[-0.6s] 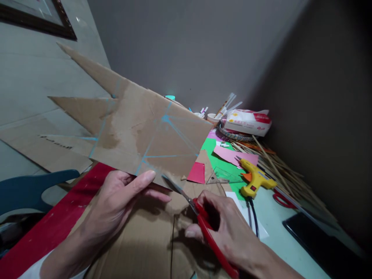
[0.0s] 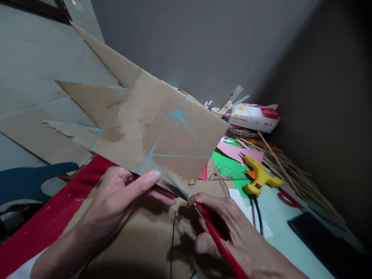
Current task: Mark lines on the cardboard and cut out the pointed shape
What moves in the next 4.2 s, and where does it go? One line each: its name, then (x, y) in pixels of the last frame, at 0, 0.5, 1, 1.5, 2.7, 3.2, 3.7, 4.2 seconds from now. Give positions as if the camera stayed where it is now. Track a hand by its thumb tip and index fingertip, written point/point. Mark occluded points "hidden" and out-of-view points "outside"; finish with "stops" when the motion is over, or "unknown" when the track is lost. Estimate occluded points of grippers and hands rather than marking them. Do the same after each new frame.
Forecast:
pointed cardboard piece with blue lines: (146, 124) (145, 123) (149, 126) (151, 128) (159, 131) (161, 132) (157, 134) (164, 137)
left hand: (165, 171)/(174, 194) (162, 172)/(170, 194) (167, 174)/(174, 197) (167, 175)/(174, 194) (163, 175)/(170, 209) (161, 174)/(170, 210) (155, 169)/(171, 207) (160, 173)/(174, 215)
right hand: (182, 240)/(194, 227) (182, 221)/(196, 225) (176, 234)/(199, 228) (178, 220)/(198, 224) (176, 257)/(203, 239) (172, 236)/(198, 234) (174, 228)/(199, 231) (173, 243)/(196, 234)

